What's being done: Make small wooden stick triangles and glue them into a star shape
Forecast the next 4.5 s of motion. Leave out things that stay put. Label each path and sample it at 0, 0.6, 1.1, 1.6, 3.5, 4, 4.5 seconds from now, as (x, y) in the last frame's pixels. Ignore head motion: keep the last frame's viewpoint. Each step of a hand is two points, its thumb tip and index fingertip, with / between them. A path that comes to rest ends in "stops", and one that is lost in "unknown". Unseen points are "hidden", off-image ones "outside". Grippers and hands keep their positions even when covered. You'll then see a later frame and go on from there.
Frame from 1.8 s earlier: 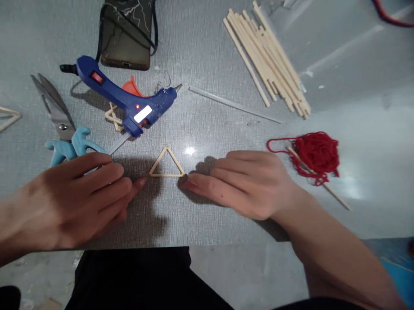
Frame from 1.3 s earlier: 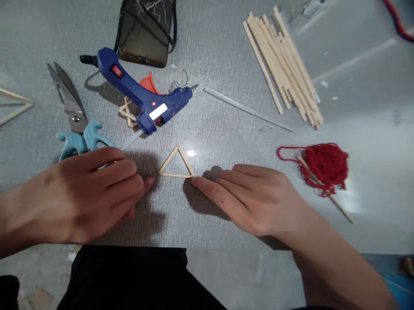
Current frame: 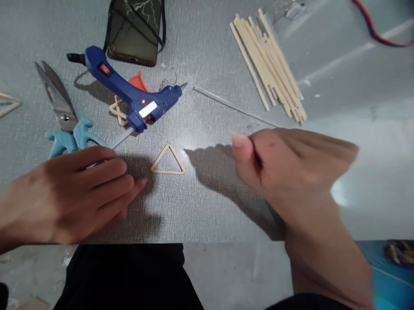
right hand: (229, 143)/(236, 151) (201, 170)/(210, 170) (198, 172)/(208, 177) (186, 211)/(228, 172) (188, 182)/(209, 167) (199, 170)/(210, 172) (193, 172)/(210, 183)

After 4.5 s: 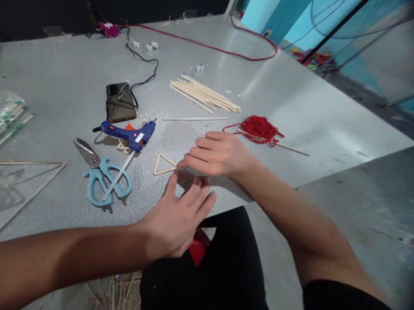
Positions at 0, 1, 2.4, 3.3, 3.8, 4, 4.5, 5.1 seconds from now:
left hand: (194, 227)/(213, 195) (207, 240)/(220, 228) (191, 251)/(191, 252) (187, 251)/(187, 249) (191, 251)/(188, 250) (189, 250)/(187, 248) stops
right hand: (179, 160)/(196, 166) (176, 163)/(180, 161) (187, 177)/(182, 174) (247, 149)/(239, 151) (265, 210)/(263, 205) (204, 177)/(193, 172) (183, 173)/(175, 168) (180, 175)/(176, 170)

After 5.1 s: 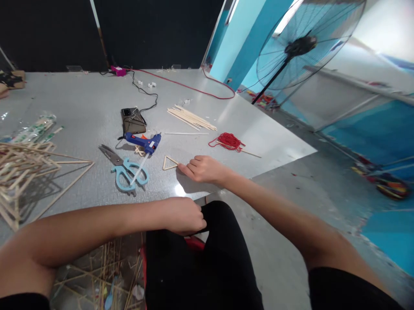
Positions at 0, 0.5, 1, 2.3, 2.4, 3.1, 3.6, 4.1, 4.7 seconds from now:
left hand: (193, 227)/(192, 226) (192, 225)/(192, 226) (196, 228)/(195, 227) (206, 226)/(204, 229) (205, 222)/(201, 227) (197, 231)/(197, 230) (199, 231)/(198, 230) stops
right hand: (185, 169)/(181, 167) (188, 119)/(184, 120) (186, 137)/(180, 138) (187, 150)/(197, 161) (187, 158)/(194, 165) (185, 162)/(195, 168) (188, 161)/(193, 167) stops

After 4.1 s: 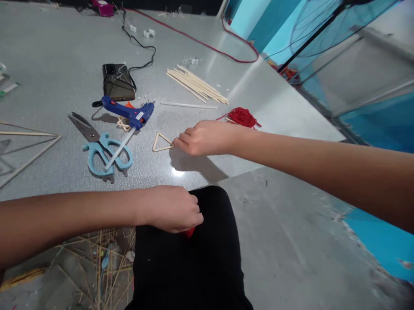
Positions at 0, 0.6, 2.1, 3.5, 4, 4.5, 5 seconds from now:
left hand: (188, 221)/(186, 221) (189, 222)/(187, 222) (188, 223)/(186, 222) (189, 223)/(186, 222) (189, 224)/(187, 221) (186, 225)/(186, 222) (183, 228)/(186, 224)
right hand: (182, 142)/(185, 146) (185, 142)/(186, 146) (185, 140)/(187, 145) (176, 142)/(165, 140) (173, 151)/(169, 147) (157, 145)/(150, 135) (155, 153)/(151, 150)

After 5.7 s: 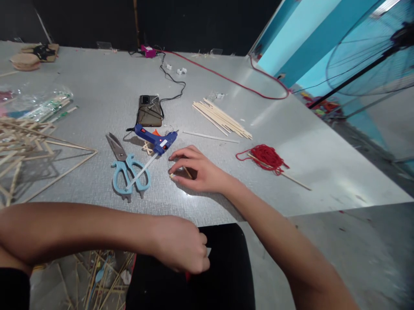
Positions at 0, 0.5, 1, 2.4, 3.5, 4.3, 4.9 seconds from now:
small wooden stick triangle: (181, 173) (182, 172) (189, 172) (186, 163) (153, 150) (169, 138) (164, 142)
left hand: (189, 261)/(190, 262) (188, 260)/(192, 260) (189, 260)/(192, 260) (199, 268)/(200, 264) (152, 144)/(148, 161) (114, 115)/(120, 134) (163, 166)/(162, 157)
right hand: (174, 178)/(172, 175) (174, 178)/(173, 175) (179, 176)/(176, 174) (187, 160)/(180, 150) (161, 147)/(156, 140) (176, 127)/(181, 124) (170, 128)/(175, 127)

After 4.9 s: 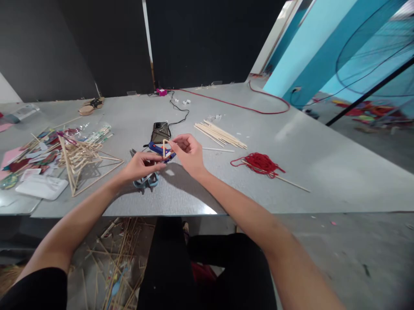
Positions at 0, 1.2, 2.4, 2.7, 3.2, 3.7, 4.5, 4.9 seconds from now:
left hand: (166, 166)/(167, 162) (160, 158)/(154, 167) (163, 161)/(162, 155) (164, 165)/(162, 153) (159, 165)/(164, 159) (158, 165)/(161, 166) (155, 162)/(160, 160) (158, 162)/(160, 157)
right hand: (169, 142)/(174, 142) (171, 140)/(176, 139) (165, 150)/(170, 146) (165, 146)/(171, 143) (165, 149)/(168, 147) (162, 151)/(166, 147) (165, 147)/(171, 143) (165, 147)/(170, 143)

